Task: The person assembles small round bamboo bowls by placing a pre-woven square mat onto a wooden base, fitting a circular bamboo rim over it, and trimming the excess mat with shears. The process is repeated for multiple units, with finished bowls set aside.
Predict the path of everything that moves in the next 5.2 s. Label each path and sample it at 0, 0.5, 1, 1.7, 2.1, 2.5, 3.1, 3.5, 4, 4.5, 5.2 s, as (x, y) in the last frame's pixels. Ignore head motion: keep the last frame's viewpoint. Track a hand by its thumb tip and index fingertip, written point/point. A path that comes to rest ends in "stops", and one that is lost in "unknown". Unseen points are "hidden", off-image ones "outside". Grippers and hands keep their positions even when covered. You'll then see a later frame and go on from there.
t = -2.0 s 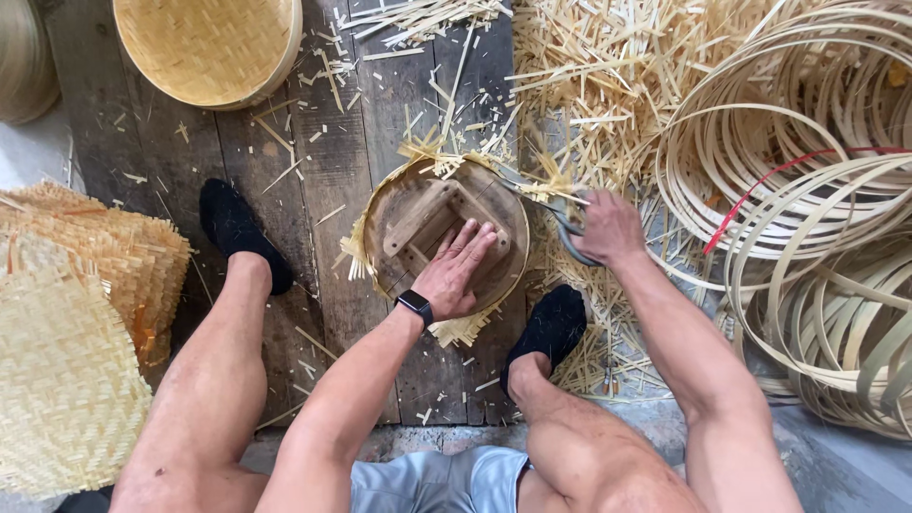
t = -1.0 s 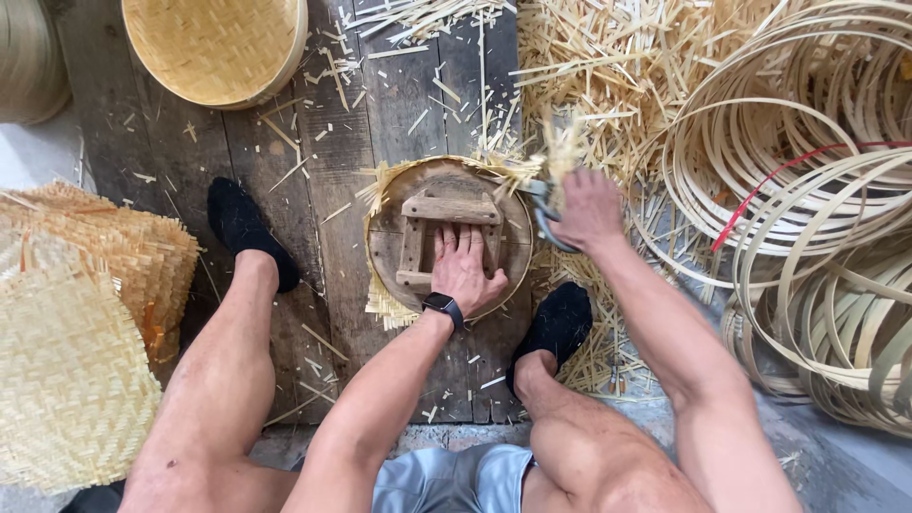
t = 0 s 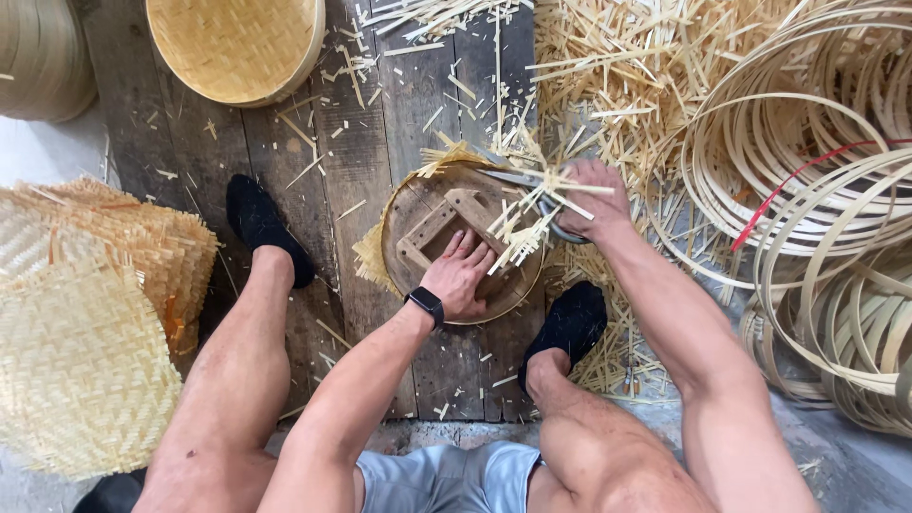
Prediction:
metal shears: (544, 192) (550, 195) (555, 205) (591, 209) (571, 216) (564, 212) (598, 206) (611, 202) stops
left hand: (475, 307)/(488, 249) (515, 251)/(458, 204) (499, 283)/(479, 215) (498, 249)/(447, 217) (503, 261)/(467, 218) (494, 282)/(477, 225) (467, 302)/(485, 243) (476, 177)/(477, 168) (498, 173)/(489, 166) (494, 182)/(495, 171) (394, 214)/(385, 218)
right hand: (570, 202)/(575, 187) (575, 206)/(578, 188) (574, 198)/(584, 199) (609, 224)/(618, 218) (571, 216)/(595, 212) (568, 211)/(593, 211) (607, 209)/(620, 215) (594, 259)/(631, 240) (535, 245)/(542, 242) (535, 244)/(543, 242) (533, 267)/(537, 263)

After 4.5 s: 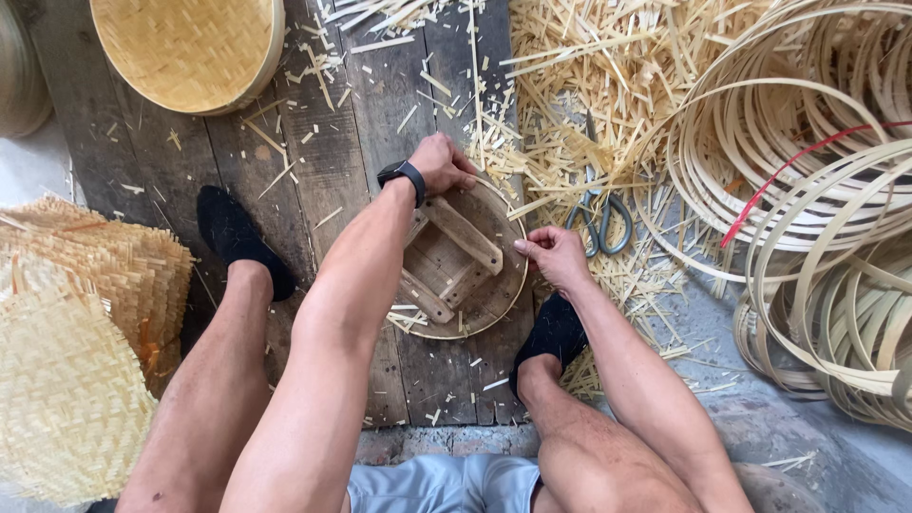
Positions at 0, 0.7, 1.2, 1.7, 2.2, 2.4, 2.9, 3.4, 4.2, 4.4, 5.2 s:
round wooden base: (450, 256) (450, 256) (450, 256) (450, 256) (464, 241) (506, 248) (527, 204) stops
round woven bamboo bowl: (447, 256) (440, 258) (452, 222) (451, 228) (446, 207) (385, 180) (383, 197) (418, 205) (99, 23) (101, 31) (9, 127)
left hand: (470, 184)/(471, 172) (370, 221)/(362, 225) (428, 300)/(428, 299) (423, 297)/(422, 298) (435, 299)/(397, 249) (356, 228)/(329, 187) (256, 151)/(281, 160) (519, 280)/(488, 222) (228, 108)/(227, 84) (236, 105)/(236, 85) (179, 332)/(62, 327)
right hand: (517, 245)/(525, 243) (516, 269)/(521, 264) (532, 247)/(538, 242) (521, 245)/(535, 233) (494, 215)/(450, 196) (589, 249)/(542, 205) (534, 239)/(487, 244) (523, 285)/(523, 286) (520, 281)/(525, 288) (517, 280)/(523, 288) (527, 265)/(534, 273)

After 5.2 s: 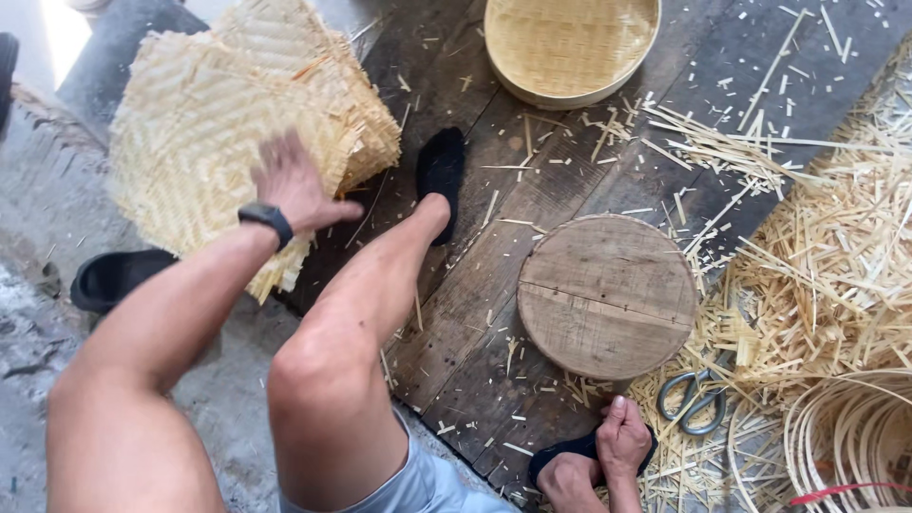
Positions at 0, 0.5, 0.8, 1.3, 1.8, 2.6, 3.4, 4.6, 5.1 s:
square woven bamboo mat: (225, 150) (304, 68) (616, 304) (609, 299) (624, 296) (619, 294) (669, 334) (599, 281) (600, 270)
left hand: (354, 208)/(291, 127) (318, 147)/(334, 106) (551, 370)/(589, 359) (531, 267)/(524, 254) (539, 269)/(529, 262) (560, 396)/(544, 403) (610, 387)/(614, 383) (539, 364)/(536, 361) (547, 379)/(548, 378)
right hand: (618, 397)/(609, 404) (651, 391)/(634, 386) (708, 380)/(680, 356) (662, 361)/(675, 360) (580, 339)/(609, 304) (608, 344)/(605, 300) (593, 343)/(607, 313) (649, 367)/(687, 339) outside

